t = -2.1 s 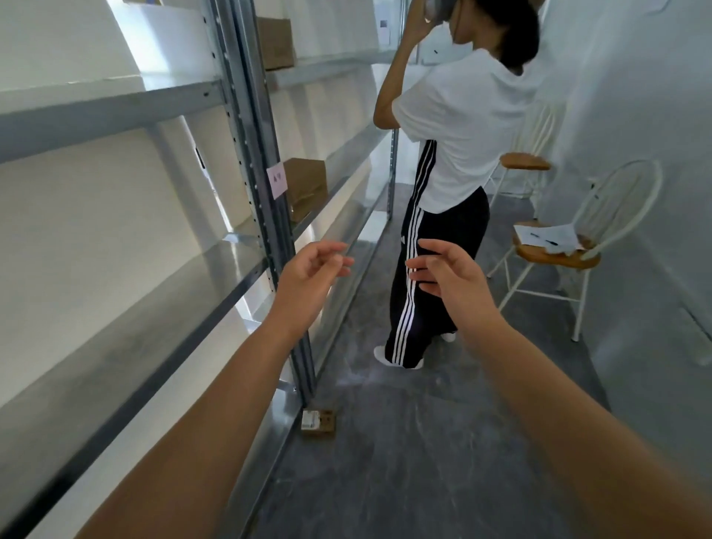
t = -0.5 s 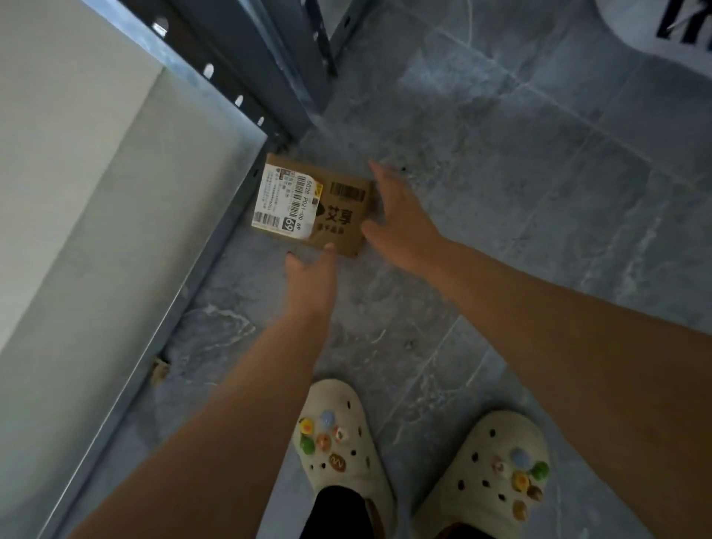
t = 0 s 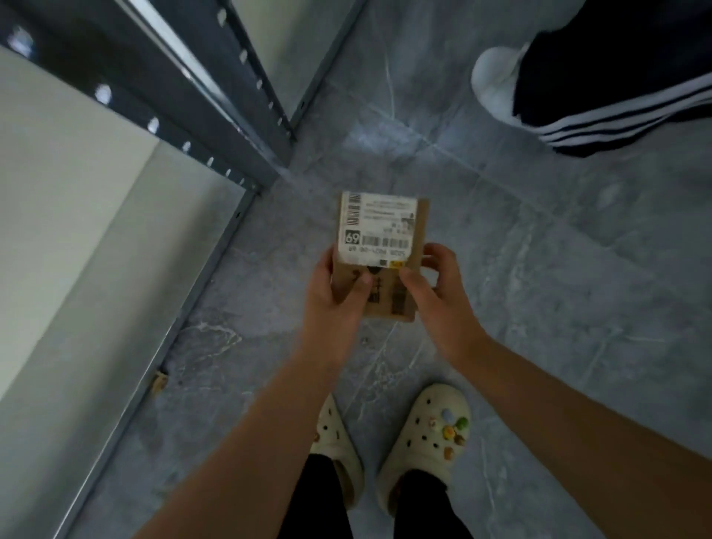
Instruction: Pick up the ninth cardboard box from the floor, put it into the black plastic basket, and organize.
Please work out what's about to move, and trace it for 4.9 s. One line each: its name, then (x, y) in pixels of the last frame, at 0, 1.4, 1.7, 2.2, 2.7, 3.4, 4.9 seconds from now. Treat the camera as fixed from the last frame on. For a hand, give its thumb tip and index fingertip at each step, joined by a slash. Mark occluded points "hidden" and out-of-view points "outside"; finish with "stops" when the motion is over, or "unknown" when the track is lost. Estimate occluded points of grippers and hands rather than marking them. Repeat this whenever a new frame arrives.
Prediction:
small cardboard box with a white 69 label: (379, 257) hidden hidden hidden hidden hidden outside

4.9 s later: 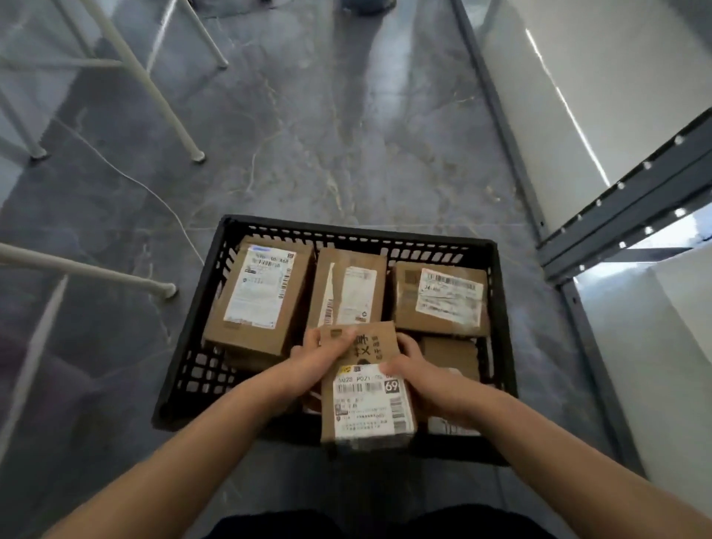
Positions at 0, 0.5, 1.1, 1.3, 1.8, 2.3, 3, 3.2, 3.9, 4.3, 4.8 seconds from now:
left hand: (365, 323)/(345, 332) (339, 335)/(349, 338) (347, 358)/(353, 330) (360, 357)/(350, 334) (306, 363)/(302, 365) (338, 378)/(327, 357) (344, 386)/(334, 355) (352, 336)/(342, 297) (406, 281)/(390, 249) (400, 282)/(402, 251) (333, 305)/(323, 278)
right hand: (373, 360)/(383, 328) (369, 377)/(375, 335) (389, 380)/(381, 334) (389, 381)/(381, 331) (404, 391)/(389, 351) (379, 381)/(374, 349) (403, 371)/(407, 332) (414, 333)/(420, 276) (409, 318)/(405, 252) (401, 312)/(403, 254) (372, 325)/(369, 293)

